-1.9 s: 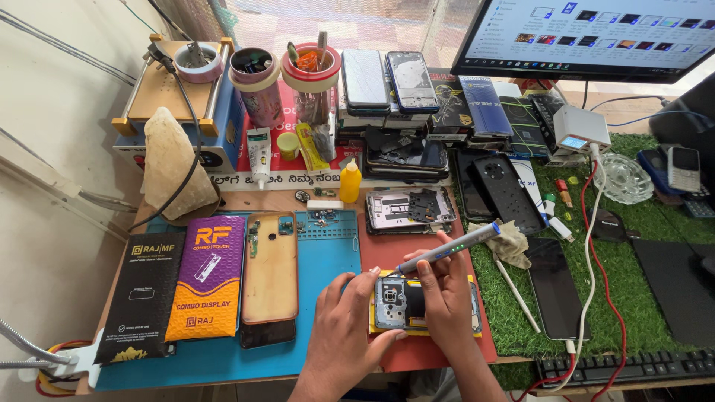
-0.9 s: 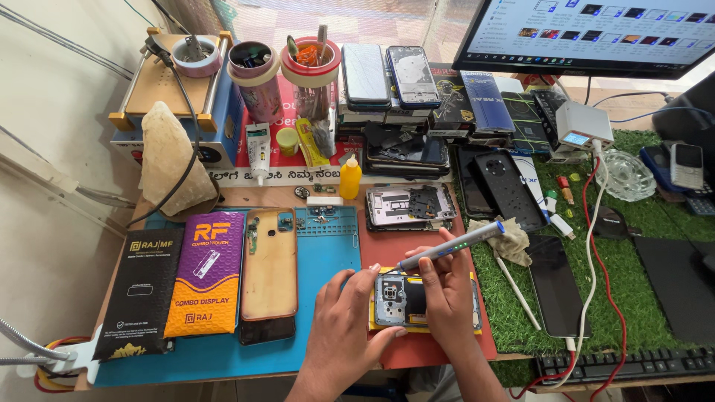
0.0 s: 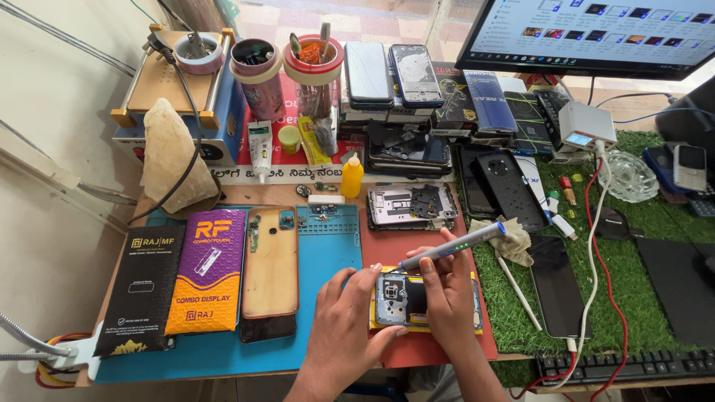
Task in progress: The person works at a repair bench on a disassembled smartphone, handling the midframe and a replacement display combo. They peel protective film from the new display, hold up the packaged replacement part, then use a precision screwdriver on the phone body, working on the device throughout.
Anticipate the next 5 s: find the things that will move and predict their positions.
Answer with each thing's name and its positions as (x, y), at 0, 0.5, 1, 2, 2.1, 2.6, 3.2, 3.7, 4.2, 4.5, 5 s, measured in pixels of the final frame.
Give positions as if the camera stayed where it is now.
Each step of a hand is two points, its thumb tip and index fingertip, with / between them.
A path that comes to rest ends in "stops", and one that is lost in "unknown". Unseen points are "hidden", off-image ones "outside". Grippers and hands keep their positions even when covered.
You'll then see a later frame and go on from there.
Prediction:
grey electric precision screwdriver with blue cap: (450, 247) (443, 251) (411, 245) (398, 247) (398, 247) (618, 240) (587, 195) (581, 191) (580, 192) (578, 191) (565, 248)
right hand: (424, 263)/(440, 230) (415, 269)/(430, 234) (397, 267)/(401, 250) (398, 270)/(394, 255) (398, 270)/(392, 255) (580, 235)/(607, 229) (551, 194)/(577, 187) (547, 193)/(569, 183) (547, 192)/(569, 185) (545, 192)/(567, 186) (527, 257)/(544, 239)

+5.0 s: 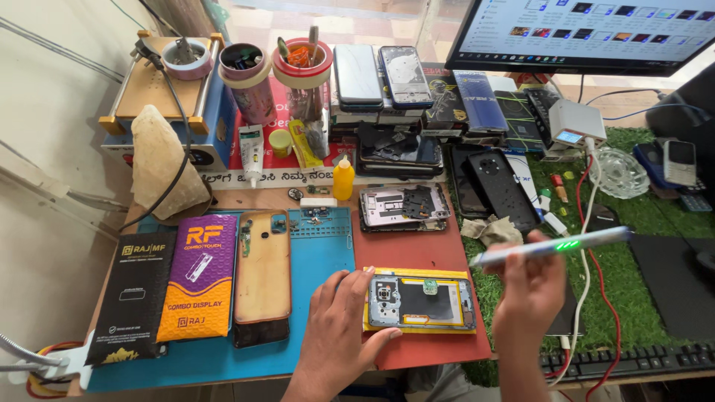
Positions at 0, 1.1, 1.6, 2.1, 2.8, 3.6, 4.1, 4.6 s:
grey electric precision screwdriver with blue cap: (552, 247) (460, 278) (462, 278) (463, 276) (461, 276) (448, 303) (446, 313) (442, 309)
left hand: (397, 332)/(369, 268) (400, 347)/(381, 319) (401, 347)/(381, 320) (400, 348)/(380, 318) (400, 347)/(380, 318) (399, 342)/(379, 310) (399, 342)/(378, 308) (396, 329)/(372, 292)
right hand: (515, 256)/(531, 238) (434, 294)/(452, 270) (434, 294)/(452, 270) (437, 291)/(455, 269) (435, 292)/(452, 268) (417, 313)/(442, 290) (418, 321)/(431, 297) (418, 320)/(426, 298)

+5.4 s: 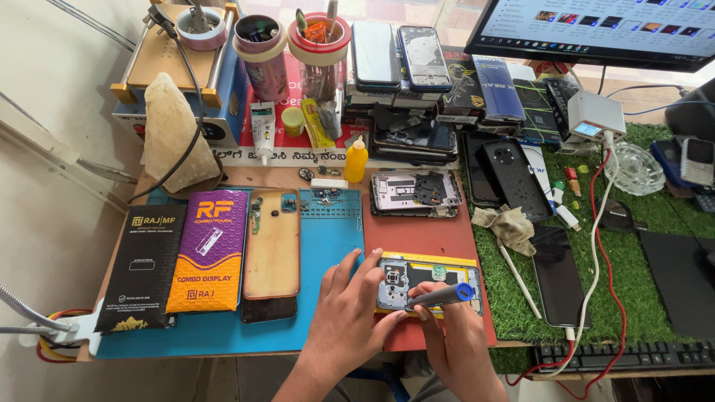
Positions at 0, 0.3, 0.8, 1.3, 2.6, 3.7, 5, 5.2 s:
grey electric precision screwdriver with blue cap: (441, 296) (444, 297) (443, 295) (454, 294) (469, 294) (471, 290) (444, 298) (513, 285)
right hand: (421, 309)/(424, 287) (421, 308)/(422, 289) (421, 308)/(423, 286) (429, 309)/(435, 282) (435, 307)/(448, 283) (438, 306)/(446, 283) (430, 315)/(425, 292) (478, 295)/(483, 275)

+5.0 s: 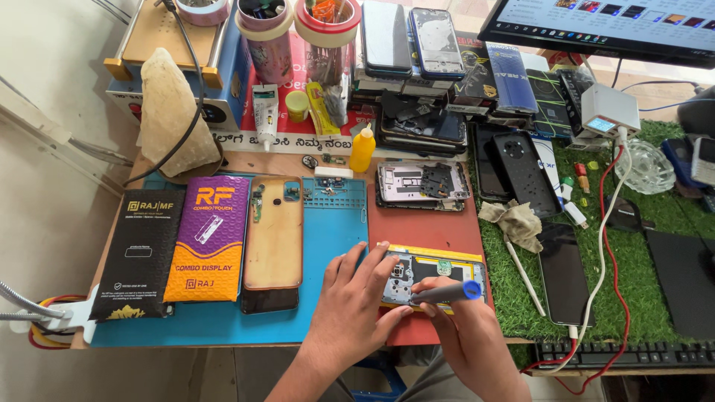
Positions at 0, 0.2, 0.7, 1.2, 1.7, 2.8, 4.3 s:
grey electric precision screwdriver with blue cap: (447, 294) (518, 283) (521, 288) (519, 291) hidden (512, 290) (506, 289)
left hand: (405, 310)/(391, 256) (406, 312)/(399, 264) (399, 316)/(407, 302) (395, 313)/(405, 287) (403, 318)/(405, 294) (416, 339)/(396, 301) (406, 326)/(396, 295)
right hand: (433, 310)/(429, 287) (482, 292)/(487, 271) (500, 294)/(505, 277) (495, 297)/(501, 279) unknown

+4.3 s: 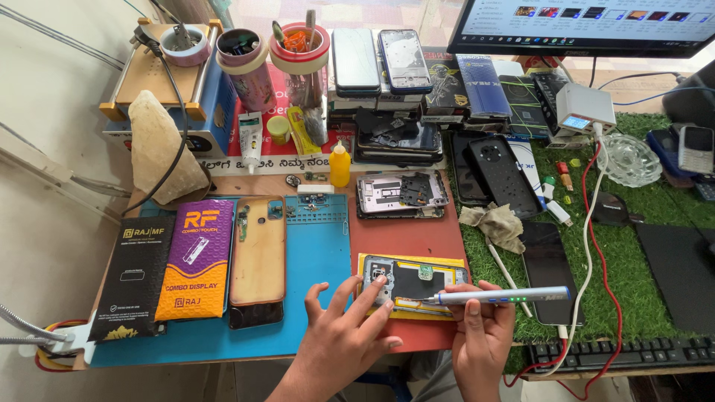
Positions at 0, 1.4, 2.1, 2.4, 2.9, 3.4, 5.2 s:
left hand: (397, 340)/(385, 308) (405, 351)/(388, 299) (401, 344)/(382, 299) (374, 309)/(383, 299) (377, 316)/(378, 301) (381, 308)/(379, 301) (379, 309)/(380, 300)

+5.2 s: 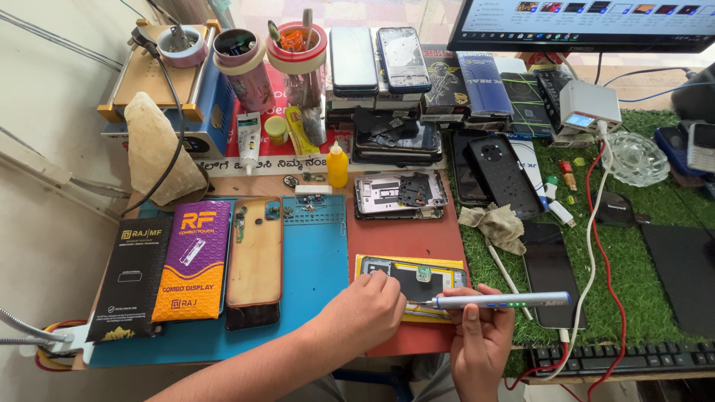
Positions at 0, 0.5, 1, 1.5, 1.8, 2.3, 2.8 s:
grey electric precision screwdriver with blue cap: (500, 300) (501, 300) (501, 300) (510, 291) (610, 261) (609, 207) (605, 204)
left hand: (380, 314)/(381, 304) (378, 314)/(375, 307) (369, 305)/(360, 299) (385, 323)/(381, 253) (390, 323)/(377, 266) (391, 321)/(378, 264) (386, 320)/(364, 259)
right hand: (472, 308)/(482, 289) (472, 308)/(481, 288) (474, 308)/(481, 288) (501, 300)/(501, 274) (583, 253)/(594, 247) (573, 203)/(594, 198) (570, 200)/(589, 196)

